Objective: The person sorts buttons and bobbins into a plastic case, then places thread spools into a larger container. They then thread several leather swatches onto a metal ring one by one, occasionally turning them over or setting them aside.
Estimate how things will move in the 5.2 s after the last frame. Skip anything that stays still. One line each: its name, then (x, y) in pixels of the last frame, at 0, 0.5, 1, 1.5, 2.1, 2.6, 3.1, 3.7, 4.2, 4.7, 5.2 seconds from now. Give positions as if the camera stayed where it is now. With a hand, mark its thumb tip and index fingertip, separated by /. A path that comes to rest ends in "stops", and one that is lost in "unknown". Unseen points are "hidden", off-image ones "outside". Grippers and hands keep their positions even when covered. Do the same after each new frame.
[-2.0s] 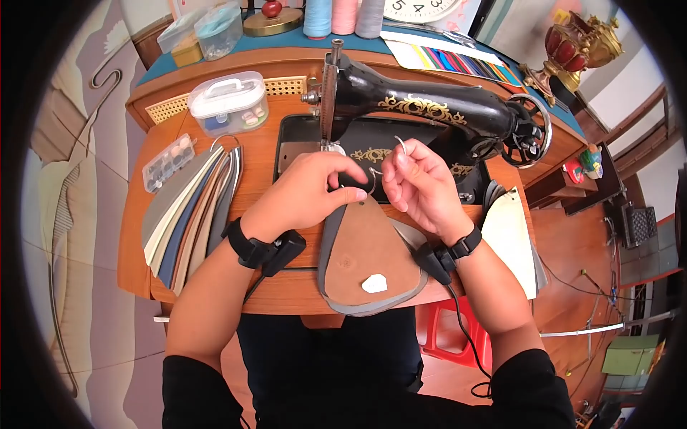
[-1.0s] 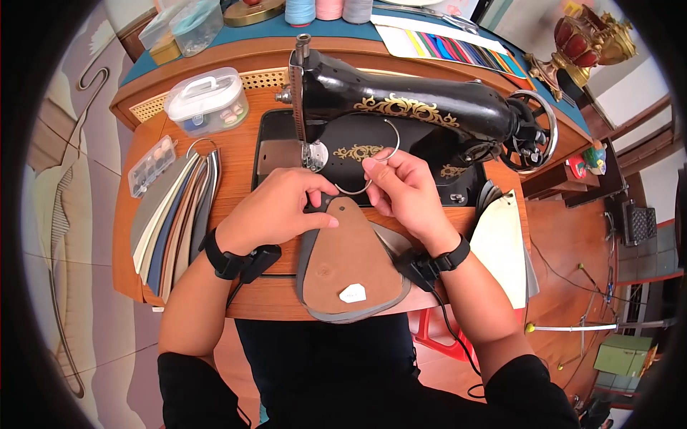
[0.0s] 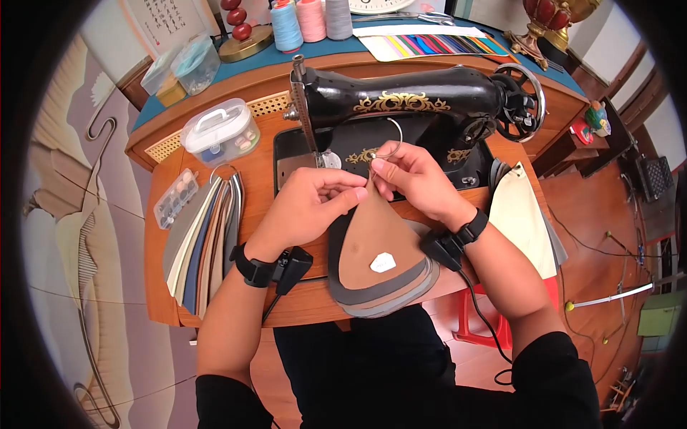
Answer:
metal binder ring: (384, 153) (381, 152) (376, 162) (374, 162) (382, 156) (388, 175) (400, 171) (394, 169) (383, 186) (376, 179) (376, 181)
brown leather swatch with white sticker: (378, 241) (375, 237) (374, 241) (366, 249) (363, 242) (368, 245) (370, 238) (396, 244) (403, 254) stops
dark gray leather swatch: (339, 268) (339, 268) (332, 261) (321, 236) (319, 233) (322, 234) (320, 241) (354, 252) (363, 259) stops
tan leather swatch with handwritten number: (392, 297) (392, 297) (392, 297) (392, 297) (392, 297) (392, 297) (392, 297) (392, 297) (345, 263) stops
left hand: (362, 196)/(364, 189) (338, 204)/(332, 194) (339, 207)/(336, 196) (346, 184)/(342, 181) (350, 186)/(348, 179) (351, 183)/(351, 180) (337, 202)/(341, 198) (362, 235)/(362, 239) (342, 215)/(338, 199) (346, 221)/(341, 200) (346, 210)/(342, 205)
right hand: (374, 163)/(374, 172) (377, 160)/(378, 168) (372, 170)/(376, 177) (373, 169)/(375, 178) (372, 170)/(376, 171) (369, 182)/(377, 182) (382, 175)/(384, 174) (375, 181)/(381, 179) (371, 201)/(372, 200) (370, 187)/(370, 189) (369, 191)/(372, 191)

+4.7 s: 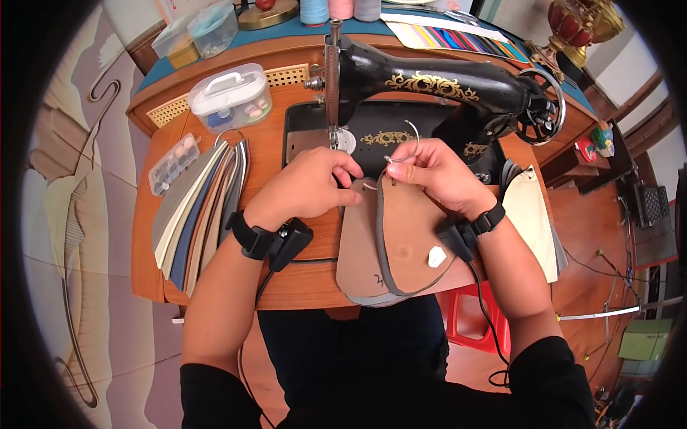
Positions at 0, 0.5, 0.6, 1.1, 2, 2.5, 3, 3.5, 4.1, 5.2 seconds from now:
metal binder ring: (397, 160) (397, 162) (398, 163) (400, 159) (401, 155) (403, 156) (406, 148) (407, 142) (420, 145) (426, 177)
brown leather swatch with white sticker: (414, 238) (415, 239) (415, 240) (416, 238) (414, 234) (414, 235) (415, 230) (414, 223) (411, 222) (410, 233)
dark gray leather swatch: (380, 238) (380, 239) (381, 239) (382, 237) (377, 231) (381, 233) (380, 227) (382, 220) (378, 219) (378, 229)
tan leather swatch with handwritten number: (360, 242) (361, 240) (361, 241) (365, 238) (363, 233) (358, 237) (362, 232) (363, 226) (353, 229) (353, 235)
blue leather swatch: hidden hidden hidden hidden (366, 184) (364, 189) (361, 182) (354, 194) (374, 165) hidden
left hand: (358, 202)/(354, 180) (360, 190)/(355, 185) (361, 187)/(355, 184) (365, 187)/(361, 183) (354, 188)/(357, 177) (356, 202)/(355, 188) (363, 181)/(362, 172) (368, 182)/(365, 174) (370, 167)/(375, 177) (377, 168)/(375, 168)
right hand: (390, 168)/(389, 170) (389, 172)/(392, 173) (390, 172)/(391, 173) (392, 167)/(394, 168) (393, 165)/(395, 166) (397, 167)/(399, 167) (397, 158)/(399, 160) (397, 150)/(402, 153) (408, 154)/(411, 154) (405, 178)/(386, 166)

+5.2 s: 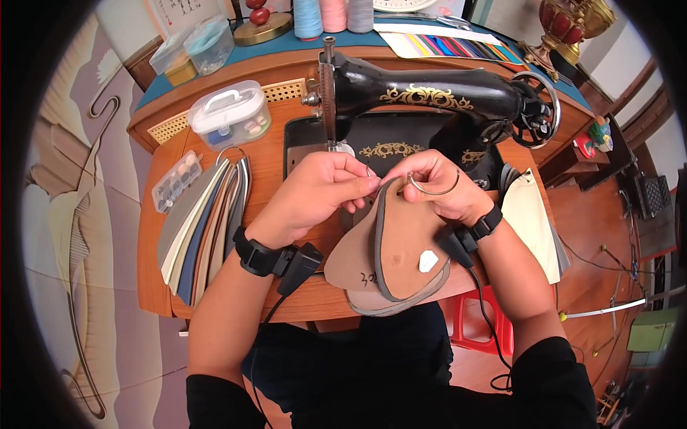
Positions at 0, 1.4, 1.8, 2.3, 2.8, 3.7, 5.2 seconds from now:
metal binder ring: (424, 189) (414, 175) (412, 173) (413, 176) (413, 183) (409, 168) (411, 165)
taupe leather swatch: (360, 220) (367, 206) (367, 202) (368, 205) hidden hidden hidden
light blue-gray leather swatch: hidden (378, 309) (378, 309) (378, 309) (378, 309) (378, 309) (364, 196)
left hand: (375, 182)/(374, 181) (362, 196)/(362, 189) (369, 190)/(366, 185) (371, 185)/(372, 186) (361, 212)/(360, 194) (366, 195)/(368, 188) (363, 180)/(357, 180)
right hand: (403, 191)/(385, 180) (399, 185)/(408, 192) (398, 181)/(403, 189) (400, 189)/(399, 190) (403, 201)/(404, 200) (395, 177)/(392, 174) (402, 176)/(402, 175)

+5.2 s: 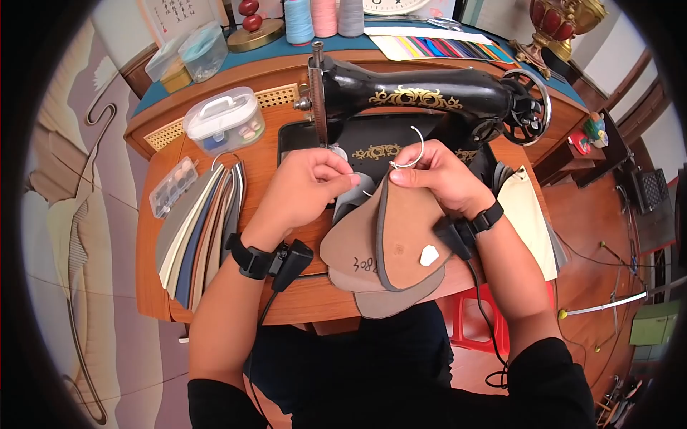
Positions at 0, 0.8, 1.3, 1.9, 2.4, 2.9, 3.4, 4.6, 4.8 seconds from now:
metal binder ring: (401, 165) (399, 165) (420, 170) (412, 179) (412, 158) (411, 151) (415, 147) stops
brown leather swatch with white sticker: (410, 237) (406, 236) (416, 242) (420, 245) (417, 230) (412, 223) stops
dark gray leather swatch: (380, 236) (374, 236) (390, 245) (399, 244) (390, 230) (381, 223) (375, 222) (384, 224) (381, 222)
tan leather swatch with handwritten number: (351, 245) (348, 243) (358, 256) (368, 262) (359, 242) (354, 234) (351, 233) stops
light blue-gray leather swatch: (354, 196) (349, 203) (371, 220) (366, 226) (341, 216) hidden hidden hidden hidden
gray-brown leather swatch: (386, 304) (386, 304) (358, 216) (364, 214) (364, 184) (367, 180) hidden hidden hidden
light gray leather swatch: hidden hidden hidden hidden hidden (394, 294) (394, 294) (366, 175) (366, 172)
left hand: (355, 181)/(349, 181) (366, 185)/(360, 178) (356, 198)/(348, 193) (358, 225)/(355, 206) (360, 195)/(357, 184) (363, 187)/(362, 179) (360, 167)/(360, 173) (363, 182)/(361, 174) (363, 181)/(362, 173)
right hand: (393, 177)/(393, 175) (386, 172)/(384, 175) (413, 184)/(410, 185) (402, 196)/(401, 193) (399, 169)/(401, 176) (397, 157)/(400, 165) (402, 155)/(402, 161) stops

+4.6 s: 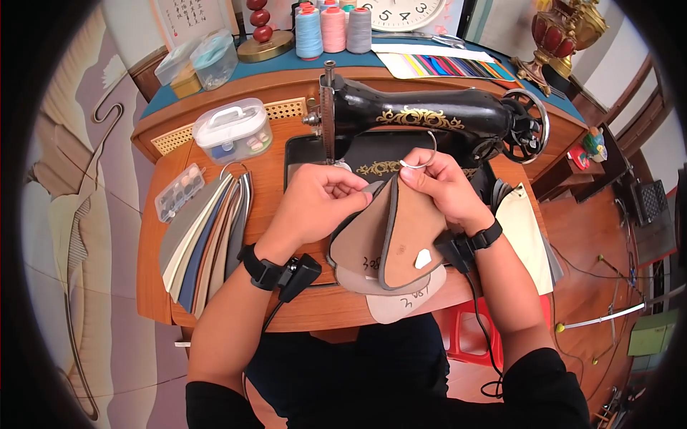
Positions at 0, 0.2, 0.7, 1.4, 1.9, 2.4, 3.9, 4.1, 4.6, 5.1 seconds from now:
metal binder ring: (416, 165) (418, 164) (420, 167) (437, 190) (486, 166) (450, 163) (433, 158) (429, 161) stops
brown leather swatch with white sticker: (411, 238) (410, 236) (409, 237) (433, 257) (468, 252) (450, 222) (418, 235) (411, 234) (406, 232) (406, 232)
tan leather swatch with handwritten number: (360, 242) (357, 241) (355, 242) (383, 288) hidden hidden (369, 237) (358, 237) (351, 237) (351, 237)
beige leather swatch marked 3089: (403, 302) (403, 302) (403, 302) (367, 230) (384, 259) (396, 270) (374, 192) (376, 188) (381, 186) (380, 185)
left hand: (368, 197)/(366, 190) (368, 197)/(367, 189) (357, 195)/(355, 191) (358, 231)/(356, 211) (366, 248)/(363, 225) (366, 215)/(362, 200) (375, 188)/(377, 182) (375, 187)/(377, 182) (368, 189)/(373, 182) (367, 191)/(372, 186)
right hand: (403, 172)/(405, 179) (404, 169)/(404, 176) (407, 173)/(406, 178) (431, 204)/(427, 206) (491, 182)/(474, 190) (442, 174)/(438, 178) (419, 163)/(417, 171) (412, 171)/(410, 173) (408, 171)/(404, 173) (405, 166)/(402, 169)

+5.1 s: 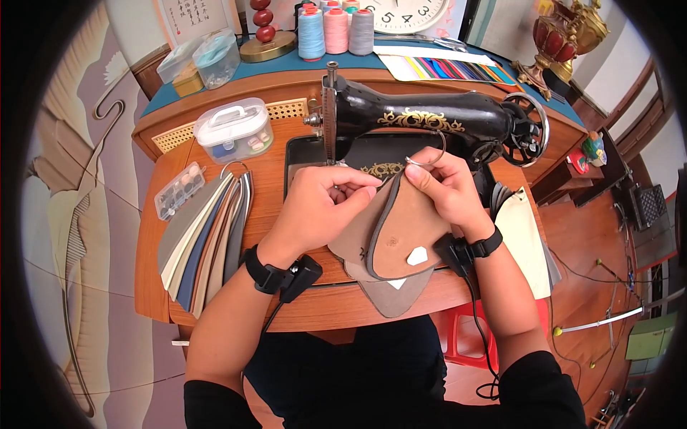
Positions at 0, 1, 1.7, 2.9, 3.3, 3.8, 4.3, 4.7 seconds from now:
metal binder ring: (426, 163) (456, 160) (456, 164) (444, 158) (445, 162) (436, 167) (427, 165) (367, 146)
brown leather swatch with white sticker: (406, 234) (444, 244) (449, 232) (416, 231) (416, 232) (414, 237) (406, 229) (342, 193)
dark gray leather swatch: (376, 234) hidden hidden (397, 230) (396, 231) (391, 236) (376, 228) hidden
tan leather swatch with handwritten number: (351, 238) hidden hidden (366, 239) (364, 242) (365, 254) (357, 255) hidden
gray-brown leather swatch with white label: (393, 294) (393, 294) (389, 280) (381, 185) (383, 190) (384, 195) hidden hidden
left hand: (367, 192)/(372, 187) (355, 240)/(353, 220) (357, 225)/(358, 219) (381, 194)/(386, 183) (370, 189)/(382, 177) (375, 197)/(384, 187) (366, 175)/(369, 173) (314, 121)/(319, 121)
right hand: (406, 168)/(403, 171) (458, 170)/(446, 177) (454, 172)/(444, 181) (423, 169)/(418, 162) (422, 171)/(415, 166) (415, 176)/(409, 176) (411, 176)/(409, 166) (375, 153)/(364, 158)

